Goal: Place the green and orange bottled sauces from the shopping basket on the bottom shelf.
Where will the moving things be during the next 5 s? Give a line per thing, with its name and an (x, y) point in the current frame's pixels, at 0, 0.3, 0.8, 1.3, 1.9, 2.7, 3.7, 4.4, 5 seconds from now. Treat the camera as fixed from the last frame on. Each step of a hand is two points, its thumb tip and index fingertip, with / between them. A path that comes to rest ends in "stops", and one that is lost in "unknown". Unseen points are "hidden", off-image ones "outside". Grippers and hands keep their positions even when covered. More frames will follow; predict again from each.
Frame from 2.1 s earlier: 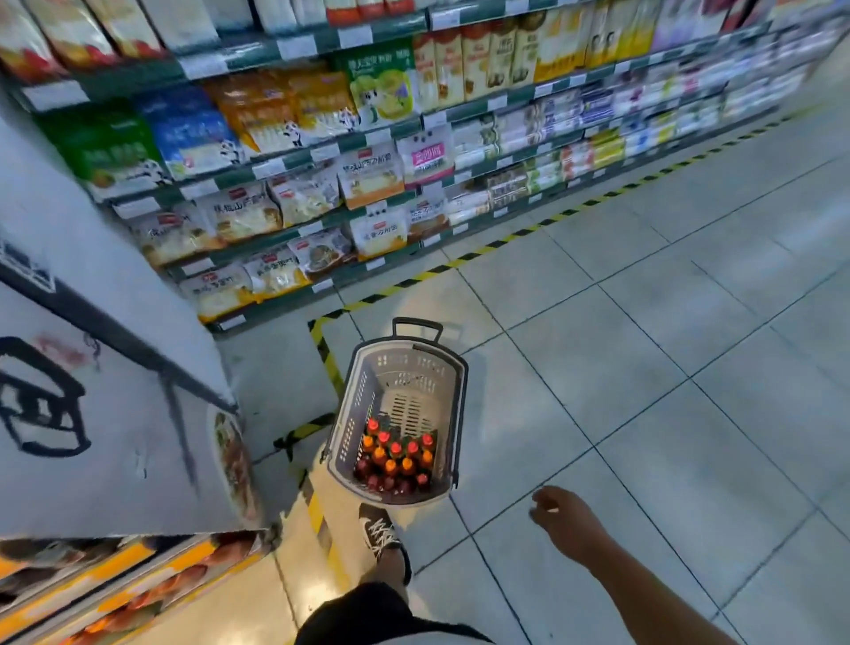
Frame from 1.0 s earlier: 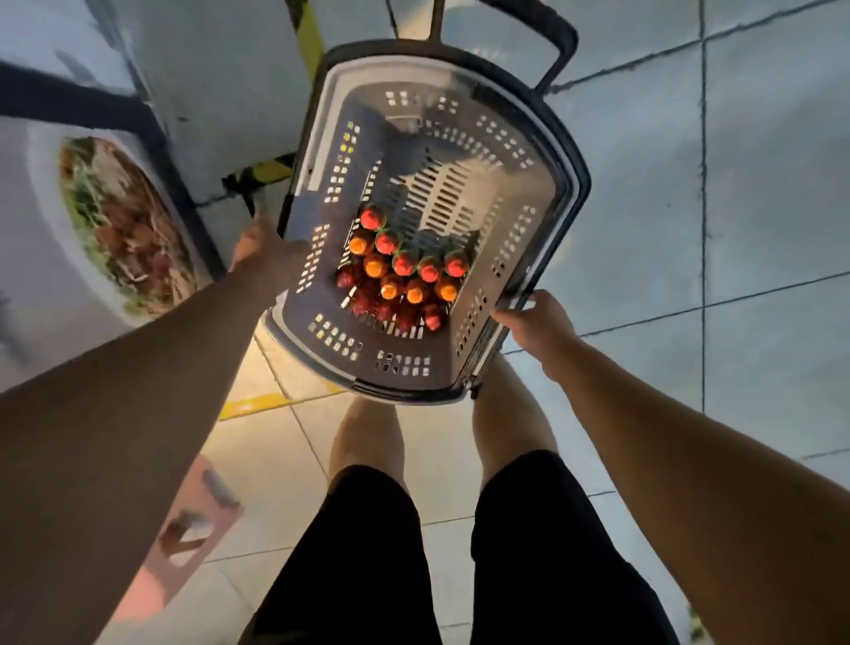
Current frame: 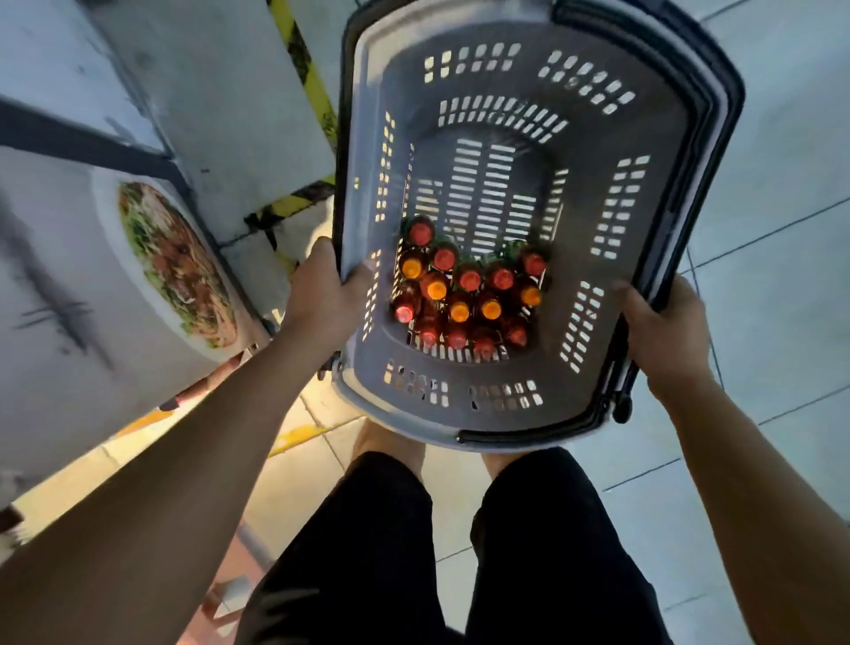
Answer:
gray shopping basket with black handles: (511, 219) (495, 311) (456, 478) (361, 548) (331, 584) (321, 493) (295, 530) (294, 536) (291, 526)
left hand: (367, 257)/(345, 263) (351, 334)/(328, 334) (316, 480)/(299, 462) (239, 551)/(228, 534) (216, 566)/(189, 586) (242, 476)/(235, 478) (197, 544)/(206, 518) (201, 548)/(199, 533) (200, 535)/(200, 511)
right hand: (620, 284)/(630, 285) (615, 364)/(619, 368) (556, 542)/(565, 536) (457, 625)/(473, 616) (410, 630)/(419, 631) (386, 524)/(395, 524) (366, 552)/(382, 565) stops

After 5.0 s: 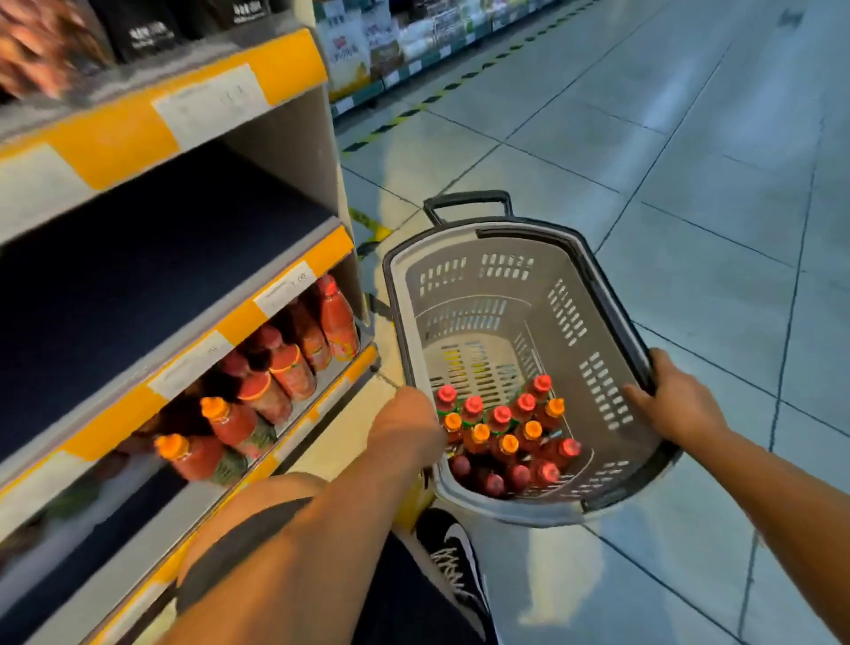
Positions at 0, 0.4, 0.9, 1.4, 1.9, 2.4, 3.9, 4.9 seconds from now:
gray shopping basket with black handles: (518, 370) (517, 424) (501, 423) (505, 403) stops
red-capped sauce bottle with green label: (448, 400) (448, 400) (448, 400) hidden hidden hidden (6, 622) (108, 518)
red-capped sauce bottle with green label: (473, 411) (473, 411) (473, 411) (459, 451) (467, 452) (476, 453) (77, 557) (148, 484)
left hand: (420, 431)/(404, 405) (425, 502)/(415, 489) (444, 437)/(432, 440) (447, 445)/(442, 437) (441, 450)/(440, 440) (454, 407)/(452, 398) outside (99, 511)/(87, 505)
right hand: (623, 388)/(646, 365) (621, 421)/(642, 390) (612, 415)/(632, 373) (469, 454)/(463, 438) (460, 459)/(457, 444) (466, 457)/(468, 456) (50, 559)/(81, 556) (128, 486)/(138, 489)

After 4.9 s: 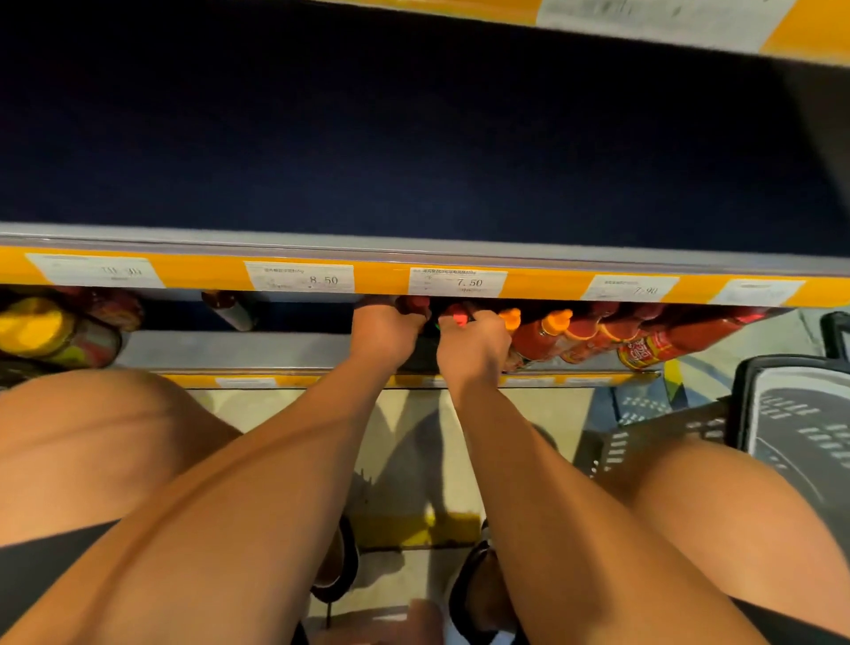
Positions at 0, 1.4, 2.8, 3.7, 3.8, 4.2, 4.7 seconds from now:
red-capped sauce bottle with green label: (458, 324) hidden (431, 307) stops
red-capped sauce bottle with green label: (747, 624) (747, 624) (747, 624) (747, 624) (752, 611) (723, 600) (720, 595)
left hand: (422, 312)/(414, 297) (416, 300)/(409, 300) outside outside/(770, 632) outside/(747, 624) (711, 635)/(713, 614) (734, 614)/(735, 608)
right hand: (452, 315)/(453, 322) (440, 329)/(439, 330) outside outside/(798, 640) (771, 639)/(782, 631) (750, 619)/(740, 607) (746, 617)/(741, 606)

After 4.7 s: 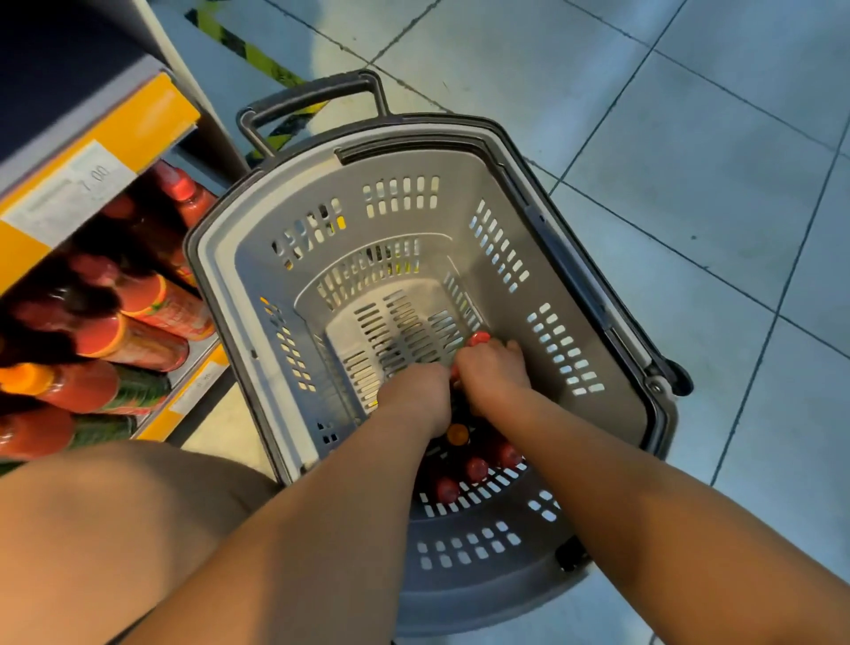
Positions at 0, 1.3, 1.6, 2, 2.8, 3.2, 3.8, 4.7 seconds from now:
red-capped sauce bottle with green label: (456, 376) outside outside outside outside outside stops
right hand: (469, 378)/(464, 372) outside unknown

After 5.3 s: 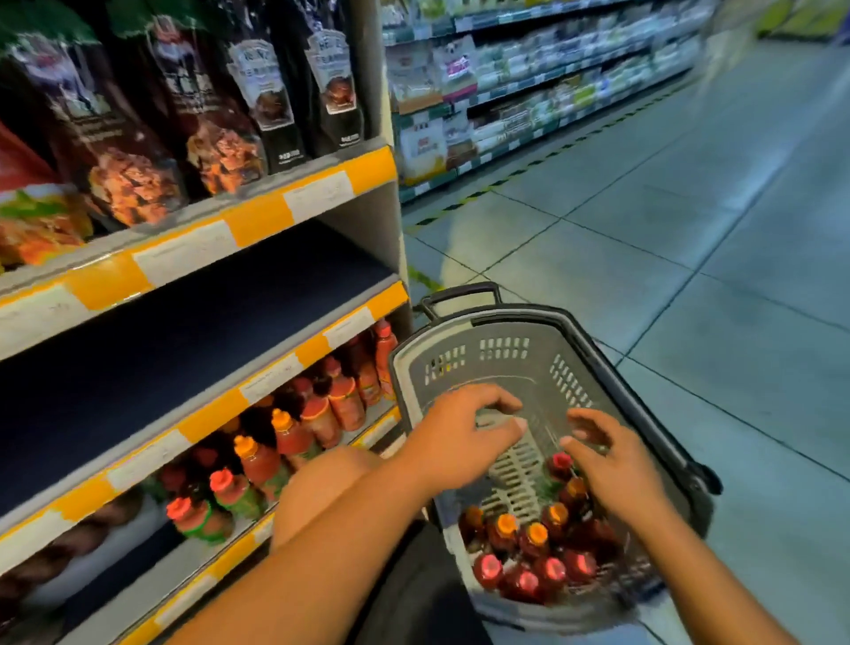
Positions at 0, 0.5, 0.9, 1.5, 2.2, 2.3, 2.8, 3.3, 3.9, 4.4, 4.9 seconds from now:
red-capped sauce bottle with green label: (555, 472) (558, 470) (549, 474) (547, 479) (545, 481) (544, 481) (456, 370) (172, 467) (155, 552) (134, 570) (151, 560)
orange-capped red sauce bottle: (474, 527) (474, 527) hidden hidden (494, 416) (468, 395) (244, 366) outside outside (21, 603) hidden
left hand: (522, 419)/(520, 408) (533, 465)/(522, 461) (482, 506)/(482, 503) (486, 526)/(483, 514) (488, 427)/(497, 419) (466, 403)/(471, 396) (259, 381)/(256, 369) outside (15, 621)/(2, 624) (61, 586)/(48, 593) (94, 551)/(96, 548)
right hand: (559, 444)/(562, 418) (565, 457)/(569, 457) (558, 466)/(554, 467) (555, 469)/(552, 461) (554, 466)/(552, 468) (554, 468)/(550, 468) (445, 375)/(456, 371) (137, 455)/(159, 444) (134, 558)/(132, 551) (124, 569)/(112, 562) (141, 557)/(137, 554)

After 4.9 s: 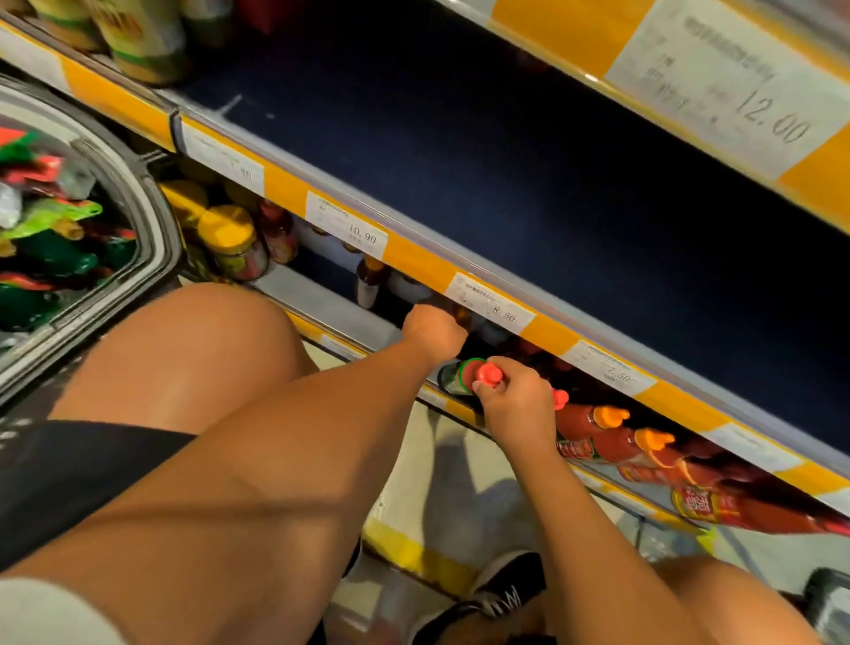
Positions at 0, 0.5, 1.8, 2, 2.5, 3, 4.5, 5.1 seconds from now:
left hand: (459, 321)/(455, 315) (465, 324)/(468, 322) (455, 318)/(456, 327) (447, 320)/(444, 325) (473, 386)/(469, 378) outside outside outside
right hand: (480, 380)/(479, 373) (481, 371)/(479, 368) (492, 374)/(497, 349) (506, 373)/(505, 364) (560, 445)/(568, 400) outside outside outside

